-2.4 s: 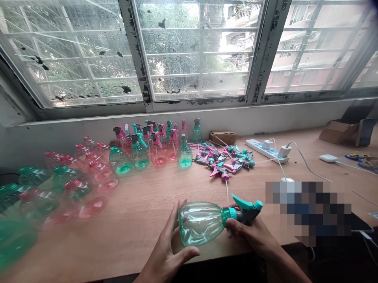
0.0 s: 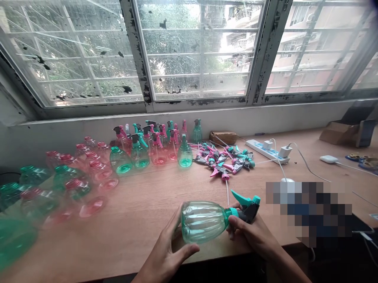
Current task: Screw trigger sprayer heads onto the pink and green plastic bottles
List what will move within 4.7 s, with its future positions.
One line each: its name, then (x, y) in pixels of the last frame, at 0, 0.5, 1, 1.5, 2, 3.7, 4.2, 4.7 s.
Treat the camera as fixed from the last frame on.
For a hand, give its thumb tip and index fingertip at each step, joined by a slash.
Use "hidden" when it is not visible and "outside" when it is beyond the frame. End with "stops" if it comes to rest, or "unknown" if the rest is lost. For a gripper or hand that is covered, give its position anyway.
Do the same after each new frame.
green plastic bottle: (203, 222) (204, 220) (205, 223) (206, 227) (204, 230) (162, 162) stops
teal and grey trigger sprayer: (247, 209) (246, 207) (247, 208) (248, 210) (251, 216) (158, 143) stops
green plastic bottle: (120, 162) (120, 162) (120, 162) (120, 162) (120, 162) (120, 162) (120, 162) (129, 169)
left hand: (195, 242)/(183, 201) (196, 240)/(182, 199) (199, 247)/(182, 200) (199, 260)/(186, 203) (191, 263)/(182, 203) (161, 170)/(158, 167) (121, 146)/(116, 141) (128, 154)/(126, 151)
right hand: (230, 214)/(228, 213) (230, 215)/(230, 215) (231, 214)/(231, 216) (234, 213)/(235, 225) (233, 215)/(236, 234) unknown

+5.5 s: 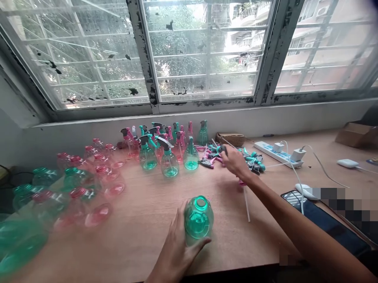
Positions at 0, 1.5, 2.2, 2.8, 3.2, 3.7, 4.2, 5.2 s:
green plastic bottle: (199, 218) (205, 220) (207, 225) (207, 224) (207, 226) (208, 226) (210, 226) (207, 228)
teal and grey trigger sprayer: (223, 151) (244, 226) (250, 230) stops
left hand: (204, 235)/(190, 201) (201, 223)/(190, 198) (201, 239)/(183, 200) (206, 244)/(188, 202) (208, 249)/(188, 202) (205, 244)/(189, 203) (204, 251)/(187, 206) (206, 252)/(186, 205)
right hand: (222, 151)/(221, 148) (232, 222)/(230, 215) (235, 227)/(234, 226) (237, 230)/(236, 224) (237, 232)/(236, 227) (238, 230)/(237, 229) (237, 230)/(235, 230) (235, 233)/(233, 227)

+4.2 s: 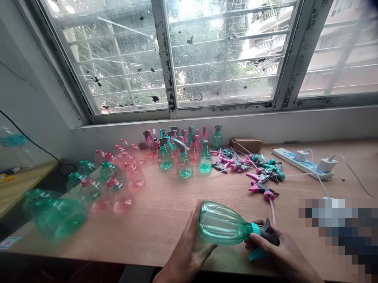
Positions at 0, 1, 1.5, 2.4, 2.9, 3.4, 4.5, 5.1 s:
left hand: (216, 246)/(201, 202) (218, 247)/(199, 202) (217, 245)/(200, 201) (215, 241)/(200, 200) (214, 238)/(199, 200) (217, 244)/(200, 200) (215, 241)/(200, 201) (217, 246)/(198, 200)
right hand: (249, 231)/(248, 233) (248, 234)/(245, 229) (249, 233)/(247, 227) stops

